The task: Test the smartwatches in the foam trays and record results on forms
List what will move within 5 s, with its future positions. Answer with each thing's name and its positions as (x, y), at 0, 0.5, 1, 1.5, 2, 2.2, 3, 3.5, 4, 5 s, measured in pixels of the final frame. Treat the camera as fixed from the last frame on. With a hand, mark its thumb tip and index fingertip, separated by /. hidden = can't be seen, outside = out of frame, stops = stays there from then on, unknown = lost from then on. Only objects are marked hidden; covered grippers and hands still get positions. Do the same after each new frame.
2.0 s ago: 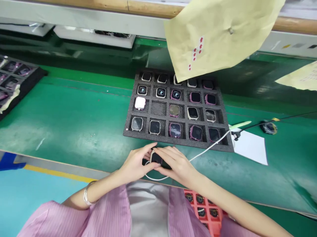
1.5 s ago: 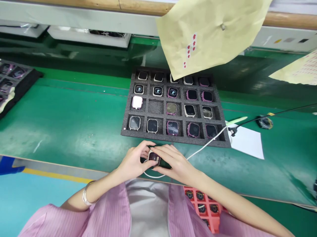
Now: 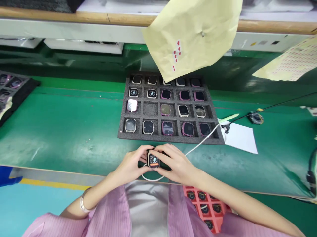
gold-cased smartwatch: (154, 160) (152, 105) (154, 109) stops
purple-cased smartwatch: (165, 110) (166, 110) (167, 110) (162, 143) (151, 155) (152, 156) (152, 157) (152, 158) (152, 160) (157, 164)
black charging dock with white cable: hidden (153, 157) (152, 157) (152, 154) (144, 159) (144, 160) hidden hidden hidden hidden
left hand: (151, 167)/(154, 148) (151, 167)/(156, 150) (151, 161)/(156, 148) (151, 161)/(154, 143) (153, 162)/(152, 141) (154, 159)/(153, 143) (154, 161)/(153, 144) (154, 163)/(153, 145) (154, 170)/(155, 146) (148, 165)/(158, 152)
right hand: (156, 167)/(150, 154) (151, 108)/(148, 99) (169, 113)/(167, 106) (164, 147)/(161, 134) (153, 161)/(150, 150) (153, 162)/(150, 148) (154, 165)/(149, 150) (152, 164)/(150, 151) (153, 165)/(151, 152) (161, 170)/(157, 156)

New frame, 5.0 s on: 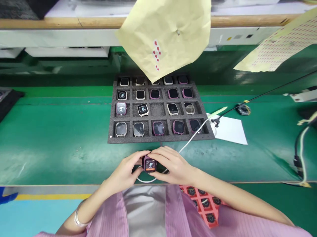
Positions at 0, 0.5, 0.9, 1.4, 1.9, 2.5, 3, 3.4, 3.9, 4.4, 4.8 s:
purple-cased smartwatch: (150, 165) (158, 111) stops
silver-cased smartwatch: (173, 109) (173, 109) (174, 108) (157, 164) (157, 161) (157, 162) (157, 163) (160, 165) (162, 165) (160, 166) (159, 169)
black charging dock with white cable: hidden (156, 162) (158, 160) (149, 167) (150, 169) hidden hidden hidden hidden hidden hidden
left hand: (141, 167)/(149, 152) (150, 167)/(160, 153) (151, 166)/(161, 151) (151, 166)/(158, 146) (154, 172)/(158, 147) (159, 166)/(155, 151) (158, 166)/(157, 152) (159, 176)/(160, 153) (157, 170)/(161, 154) (161, 170)/(159, 154) (162, 174)/(161, 155)
right hand: (152, 171)/(148, 157) (164, 111)/(159, 100) (174, 113)/(171, 105) (160, 171)/(154, 155) (158, 166)/(154, 153) (156, 170)/(153, 155) (156, 170)/(154, 155) (159, 173)/(158, 158) (162, 173)/(160, 156) stops

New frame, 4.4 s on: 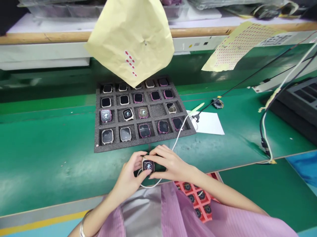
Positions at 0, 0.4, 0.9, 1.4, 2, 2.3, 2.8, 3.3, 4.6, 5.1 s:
silver-cased smartwatch: (148, 166) (148, 169) (147, 163) (155, 161) (157, 107) stops
gold-cased smartwatch: (171, 108) (171, 108) (171, 108) (171, 108) (172, 107) (172, 107) (175, 104) (152, 158) stops
black charging dock with white cable: hidden hidden hidden (147, 167) (148, 163) (148, 161) (151, 157) (145, 164) hidden hidden
left hand: (150, 170)/(147, 154) (150, 173)/(148, 155) (150, 168)/(144, 152) (146, 171)/(147, 154) (147, 170)/(149, 156) (147, 168)/(150, 154) (151, 165)/(153, 149) (148, 169)/(149, 145) (153, 163)/(148, 149) (153, 162)/(149, 149)
right hand: (151, 176)/(145, 159) (151, 174)/(147, 158) (148, 176)/(144, 157) (154, 168)/(150, 151) (157, 112)/(155, 100) (175, 109)/(169, 104) (175, 108)/(175, 103) (151, 166)/(147, 152) (156, 168)/(147, 152) (152, 168)/(148, 151)

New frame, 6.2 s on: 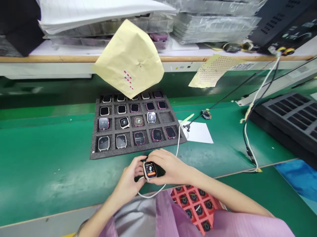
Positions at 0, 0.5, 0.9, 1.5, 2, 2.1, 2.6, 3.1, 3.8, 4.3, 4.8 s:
gold-cased smartwatch: (150, 170) (168, 118) stops
purple-cased smartwatch: (170, 132) (170, 132) (172, 132) (167, 150) (146, 165) (146, 164) (146, 166) (146, 173) (146, 170) stops
black charging dock with white cable: hidden (147, 168) (147, 166) (146, 164) (140, 170) hidden hidden hidden hidden hidden hidden
left hand: (146, 179)/(146, 157) (144, 176)/(146, 156) (147, 172)/(148, 159) (143, 172)/(146, 155) (144, 174)/(142, 152) (147, 171)/(142, 153) (148, 171)/(142, 155) (149, 180)/(146, 159) (148, 175)/(144, 156) (149, 175)/(145, 158) (148, 175)/(146, 159)
right hand: (150, 178)/(148, 165) (169, 120)/(166, 116) (173, 137)/(168, 130) (167, 156)/(162, 143) (146, 171)/(142, 159) (145, 172)/(142, 160) (144, 175)/(143, 161) (150, 177)/(149, 166) (147, 179)/(143, 161) stops

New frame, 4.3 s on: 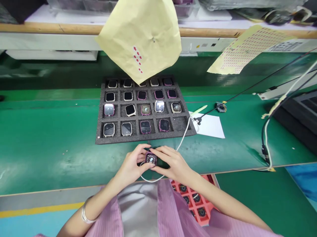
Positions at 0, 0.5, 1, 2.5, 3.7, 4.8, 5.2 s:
purple-cased smartwatch: (151, 159) (151, 159) (151, 158) (153, 162) (152, 160) (154, 171) (153, 166)
left hand: (154, 164)/(151, 148) (153, 164)/(152, 148) (153, 163)/(151, 148) (155, 169)/(150, 148) (152, 161)/(155, 157) (152, 174)/(159, 178) (153, 170)/(153, 175)
right hand: (152, 166)/(149, 150) (151, 166)/(148, 149) (151, 167)/(148, 149) (153, 177)/(148, 153) (151, 170)/(148, 152) (163, 177)/(151, 163) (160, 177)/(149, 155)

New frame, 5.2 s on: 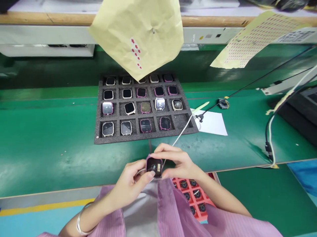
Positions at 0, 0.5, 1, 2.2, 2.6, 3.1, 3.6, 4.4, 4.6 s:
purple-cased smartwatch: (155, 167) (153, 160) (183, 121) (179, 121) stops
purple-cased smartwatch: (165, 123) (165, 123) (165, 123) (145, 155) (143, 151) (142, 153) (142, 154) (143, 155) (147, 154)
left hand: (154, 170)/(154, 175) (154, 167)/(153, 169) (143, 153)/(148, 157) (143, 165)/(146, 140) (148, 154)/(144, 140) (147, 156)/(141, 142) (147, 157)/(141, 143) (148, 158)/(142, 143) (150, 162)/(144, 142)
right hand: (162, 178)/(150, 156) (152, 170)/(148, 152) (186, 124)/(181, 116) (148, 160)/(142, 148) (144, 159)/(139, 145) (143, 161)/(138, 144) (143, 163)/(138, 146) (144, 165)/(139, 147) (148, 160)/(143, 145)

